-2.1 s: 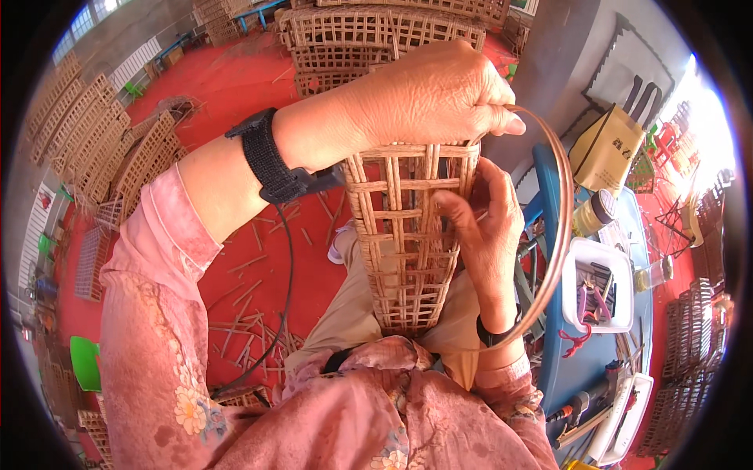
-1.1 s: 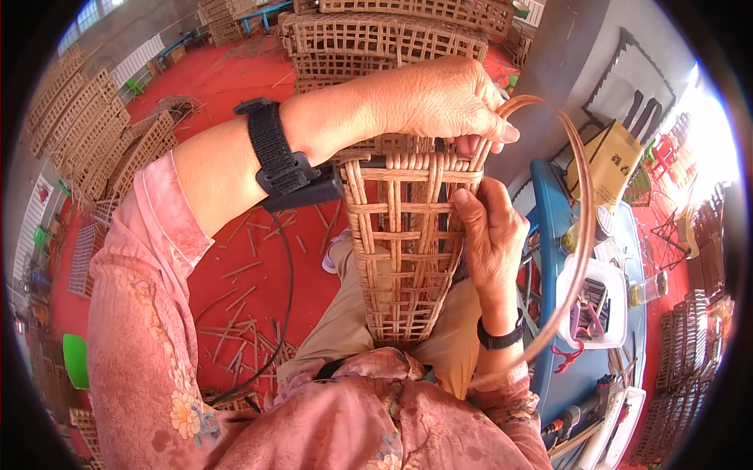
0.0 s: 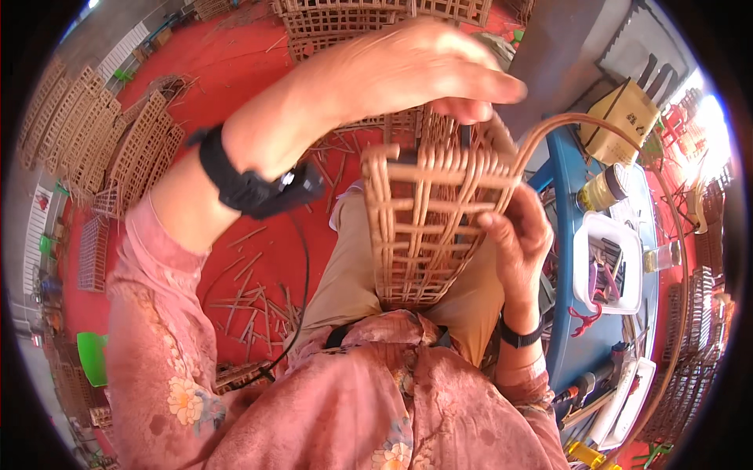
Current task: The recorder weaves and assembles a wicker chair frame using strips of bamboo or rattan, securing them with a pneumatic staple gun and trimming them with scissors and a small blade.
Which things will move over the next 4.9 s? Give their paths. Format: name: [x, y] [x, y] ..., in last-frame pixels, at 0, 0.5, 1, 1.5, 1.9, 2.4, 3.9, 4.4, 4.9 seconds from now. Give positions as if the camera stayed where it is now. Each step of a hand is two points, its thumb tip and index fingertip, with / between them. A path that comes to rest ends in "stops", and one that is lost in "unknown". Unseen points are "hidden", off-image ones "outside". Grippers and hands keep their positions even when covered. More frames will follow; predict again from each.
woven wicker frame: [435, 211] [430, 234] [413, 191] [409, 161] [389, 176] [389, 176] [407, 174] stops
long rattan strips: [659, 182] [659, 182] [659, 182] [563, 249] [526, 278] [462, 289] [447, 319] [448, 321] [437, 318]
left hand: [503, 94]/[490, 111] [412, 309]/[409, 296] [404, 206]/[386, 211] [449, 216]/[445, 194] [471, 281]/[479, 262] [442, 347]/[444, 331] [437, 253]/[437, 233] stops
right hand: [478, 214]/[493, 179] [436, 324]/[455, 291] [427, 245]/[439, 215] [469, 210]/[489, 172] [717, 268]/[711, 240] [469, 267]/[454, 277] [460, 245]/[453, 269] [465, 239]/[459, 258] [460, 235]/[450, 252]

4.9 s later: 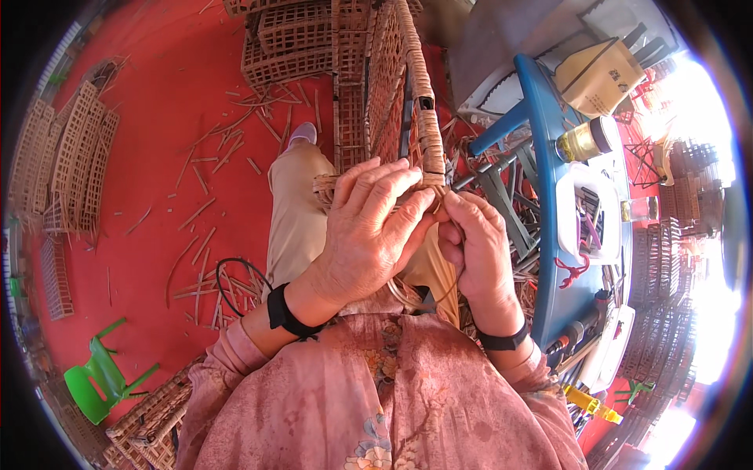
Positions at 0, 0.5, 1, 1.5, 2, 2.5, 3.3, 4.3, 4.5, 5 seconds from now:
woven wicker frame: [392, 123] [392, 123] [396, 127] [399, 125] [406, 127] [425, 111] [431, 105] [428, 131] [428, 131] [410, 128]
long rattan strips: [441, 300] [427, 293] [423, 283] [430, 294] [427, 285] [417, 261] [423, 249] [483, 126] [456, 100] [436, 82]
left hand: [422, 219]/[428, 191] [420, 221]/[430, 195] [415, 219]/[429, 198] [423, 220]/[431, 198] [425, 214]/[432, 193] [428, 176]/[415, 166] [423, 183]/[420, 168] [451, 28]/[432, 17] outside outside
right hand: [453, 194]/[442, 215] [446, 192]/[436, 205] [446, 184]/[441, 202] [450, 196]/[444, 209] [441, 192]/[445, 195] [440, 196]/[448, 204] [438, 195]/[447, 203] [466, 280]/[521, 177] [426, 239]/[470, 174] [420, 199]/[454, 159]

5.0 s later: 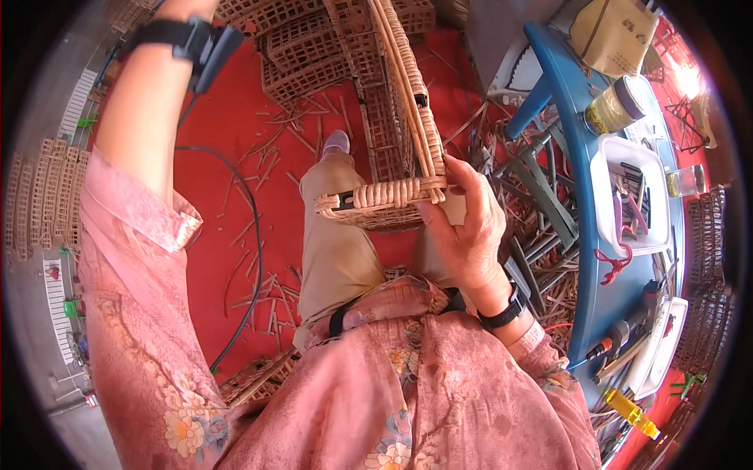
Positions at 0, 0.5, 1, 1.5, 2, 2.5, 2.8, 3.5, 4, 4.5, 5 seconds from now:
woven wicker frame: [394, 135] [405, 171] [407, 171] [407, 171] [402, 99] stops
long rattan strips: [402, 82] [437, 166] [436, 162] [447, 151] [432, 76] stops
pink-handled shears: [627, 209] [627, 209] [627, 209] [627, 209] [627, 209] [627, 209] [635, 223] [675, 200] [546, 225] [510, 204] [479, 206]
left hand: outside [450, 147]/[430, 121] [480, 139]/[483, 121] [488, 119]/[500, 107] [442, 50]/[436, 39] [409, 185]/[403, 164] [417, 172]/[414, 163] [399, 147]/[403, 137] [496, 262]/[519, 219] [431, 128]/[412, 111] [444, 135]/[440, 138]
right hand: [426, 204]/[453, 157] [433, 205]/[453, 159] [410, 210]/[450, 162] [430, 195]/[453, 157] [503, 202]/[500, 180] [598, 292]/[609, 276] [639, 230]/[644, 218] [677, 204]/[686, 199] [562, 304]/[545, 229] [534, 253]/[482, 199] [481, 255]/[470, 215]

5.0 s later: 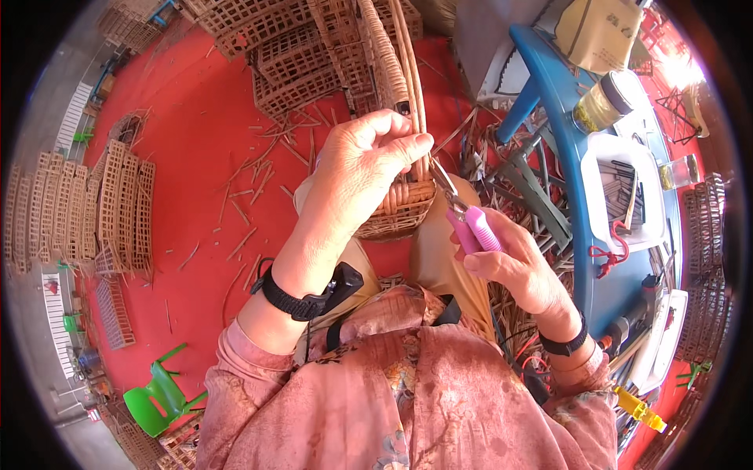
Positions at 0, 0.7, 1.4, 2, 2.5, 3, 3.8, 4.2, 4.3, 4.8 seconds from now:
woven wicker frame: [382, 100] [382, 100] [382, 100] [382, 100] [382, 100] [382, 100] [382, 100] [382, 100] [382, 100] [393, 130]
long rattan strips: [412, 88] [409, 67] [383, 59] hidden hidden hidden hidden hidden hidden hidden
pink-handled shears: [464, 214] [461, 201] [467, 192] [611, 190] [618, 189] stops
knife with red cord: [616, 240] [616, 240] [616, 240] [616, 240] [624, 228] [654, 225] [702, 204] [576, 206] [523, 197] [499, 235]
left hand: [426, 144]/[422, 147] [429, 144]/[429, 149] [412, 114]/[420, 119] [409, 173]/[407, 168] [407, 170]/[402, 170] [421, 181]/[419, 178] [407, 178]/[394, 145] [421, 185]/[415, 161] [418, 188]/[418, 178] [415, 201]/[419, 202]
right hand: [469, 261]/[457, 222] [470, 255]/[476, 169] [482, 227]/[495, 176] [591, 192]/[618, 179] [627, 209]/[634, 206] [657, 215]/[668, 199] [696, 245]/[695, 201] [586, 262]/[572, 235] [547, 250]/[536, 228] [528, 280]/[526, 243]

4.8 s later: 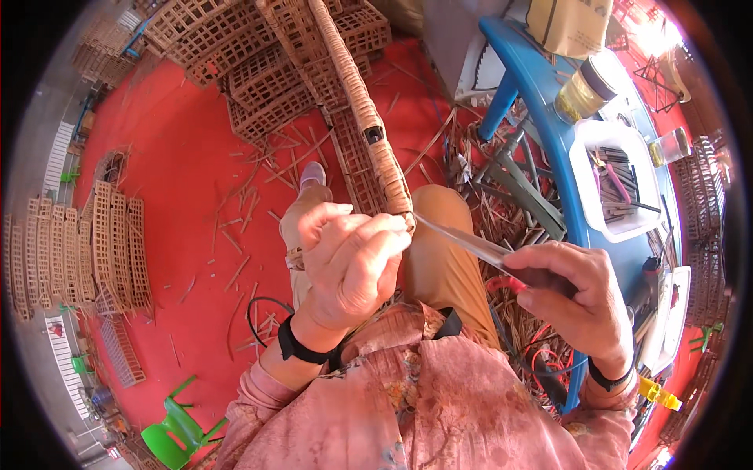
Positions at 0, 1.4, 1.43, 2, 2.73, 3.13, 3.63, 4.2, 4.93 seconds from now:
woven wicker frame: [367, 153] [361, 151] [361, 152] [357, 151] [363, 138] [356, 140] [358, 139] stops
knife with red cord: [488, 253] [463, 267] [462, 267] [456, 253] [465, 224] [460, 234] [477, 230] [482, 224] [490, 208]
left hand: [397, 228]/[399, 232] [400, 240]/[403, 241] [399, 238]/[402, 240] [392, 231]/[392, 230] [387, 201]/[369, 193] [418, 229]/[380, 195] [414, 213]/[391, 189] [410, 216]/[394, 199] [406, 220]/[397, 199]
right hand: [523, 296]/[517, 258] [480, 323]/[470, 277] [481, 323]/[470, 275] [475, 313]/[462, 256] [489, 267]/[468, 229] [476, 272]/[462, 236] [492, 246]/[468, 222] [497, 232]/[478, 211] [511, 183]/[485, 182]

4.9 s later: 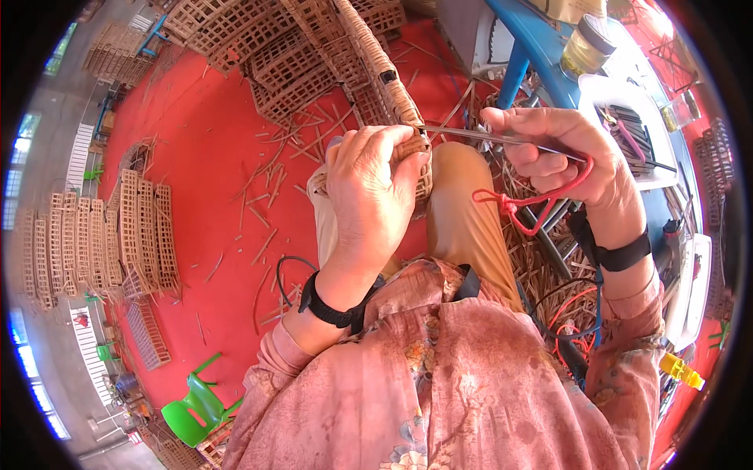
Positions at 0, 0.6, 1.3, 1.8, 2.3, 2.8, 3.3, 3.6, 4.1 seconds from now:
knife with red cord: [494, 137] [501, 132] [509, 178] [495, 167] [478, 138] [471, 130] [469, 131] [479, 133] [486, 148]
left hand: [419, 157]/[408, 134] [421, 157]/[415, 131] [405, 153]/[395, 121] [402, 125]/[399, 107] [398, 111]/[399, 111] [396, 115]/[399, 107] [425, 154]/[407, 141] [436, 157]/[411, 136] [441, 156]/[419, 134]
right hand: [511, 115]/[488, 115] [521, 101]/[496, 112] [539, 210]/[520, 182] [516, 180]/[514, 165] [488, 139]/[519, 135] [478, 132]/[496, 121] [471, 133]/[484, 120] [495, 134]/[505, 127] [530, 181]/[514, 147]

